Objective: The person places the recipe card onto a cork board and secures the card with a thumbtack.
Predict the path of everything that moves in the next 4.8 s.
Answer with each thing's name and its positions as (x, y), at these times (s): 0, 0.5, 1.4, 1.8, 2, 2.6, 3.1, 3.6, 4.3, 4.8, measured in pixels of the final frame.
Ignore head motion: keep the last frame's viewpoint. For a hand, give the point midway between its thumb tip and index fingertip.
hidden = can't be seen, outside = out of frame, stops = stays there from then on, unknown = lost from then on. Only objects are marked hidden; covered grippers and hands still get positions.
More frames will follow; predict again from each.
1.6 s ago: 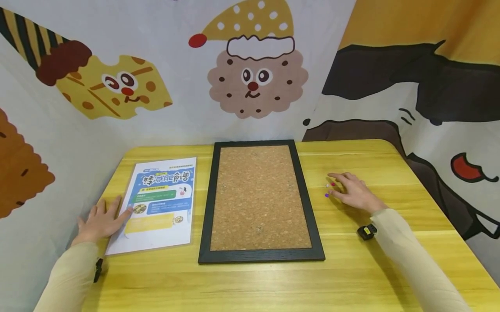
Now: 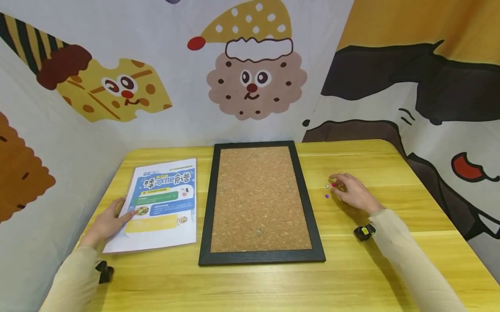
laminated recipe card: (159, 204) (159, 202) (158, 196) (167, 193) (172, 190) (190, 184) (202, 183) (228, 181) (253, 182) (256, 188)
pink thumbtack: (334, 185) (333, 185) (331, 182) (331, 178) (329, 176) (322, 169) (313, 163) (308, 159) (303, 151) (294, 152)
left hand: (127, 204) (127, 202) (123, 190) (134, 186) (139, 184) (157, 181) (169, 179) (195, 176) (224, 176) (229, 187)
right hand: (332, 184) (334, 186) (331, 184) (330, 181) (330, 180) (323, 171) (313, 164) (309, 159) (305, 151) (294, 151)

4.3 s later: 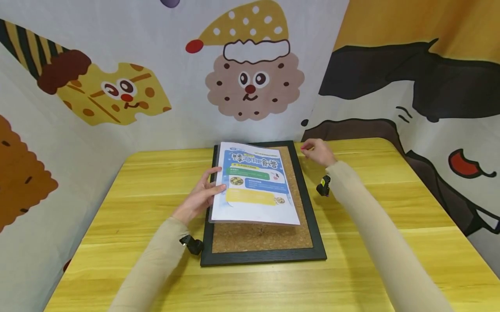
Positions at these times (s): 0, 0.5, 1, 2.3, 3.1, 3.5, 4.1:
laminated recipe card: (253, 182) (256, 188) (259, 190) stops
pink thumbtack: (302, 151) (293, 152) (285, 151) stops
left hand: (224, 177) (230, 187) (234, 193) (222, 187) (224, 192) stops
right hand: (304, 150) (294, 151) (287, 150) stops

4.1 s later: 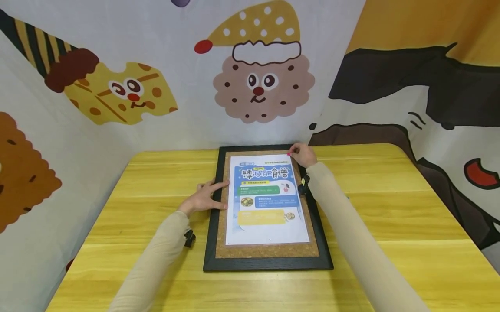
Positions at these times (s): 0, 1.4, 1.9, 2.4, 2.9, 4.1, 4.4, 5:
right hand: (293, 153) (290, 154) (290, 154) (289, 157) (292, 162) (314, 180) (324, 182) (339, 187)

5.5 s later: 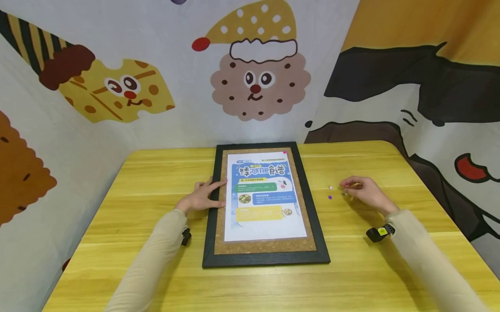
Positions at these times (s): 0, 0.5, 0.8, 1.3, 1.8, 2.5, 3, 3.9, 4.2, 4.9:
blue thumbtack: (343, 194) (343, 193) (343, 193) (341, 192) (335, 188) (324, 180) (315, 177) (296, 166) (287, 162) (275, 156)
right hand: (345, 188) (345, 193) (346, 194) (345, 192) (338, 186) (326, 180) (316, 177) (296, 167) (289, 163) (276, 154)

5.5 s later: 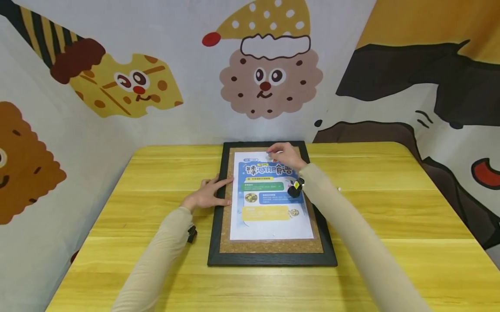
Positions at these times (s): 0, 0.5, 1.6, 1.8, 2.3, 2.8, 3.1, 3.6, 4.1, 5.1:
blue thumbtack: (268, 153) (262, 150) (247, 151) (243, 151) (237, 152) stops
right hand: (269, 154) (264, 149) (249, 150) (244, 151) (238, 151) stops

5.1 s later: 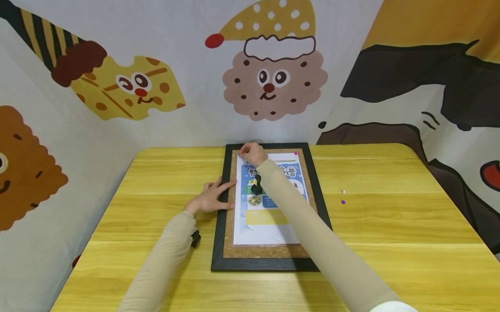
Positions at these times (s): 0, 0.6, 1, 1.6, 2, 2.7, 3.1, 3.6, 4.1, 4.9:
right hand: (241, 155) (241, 155) (241, 155) (240, 156) (240, 155) (240, 157) (245, 161) (254, 171) (269, 180) (293, 184)

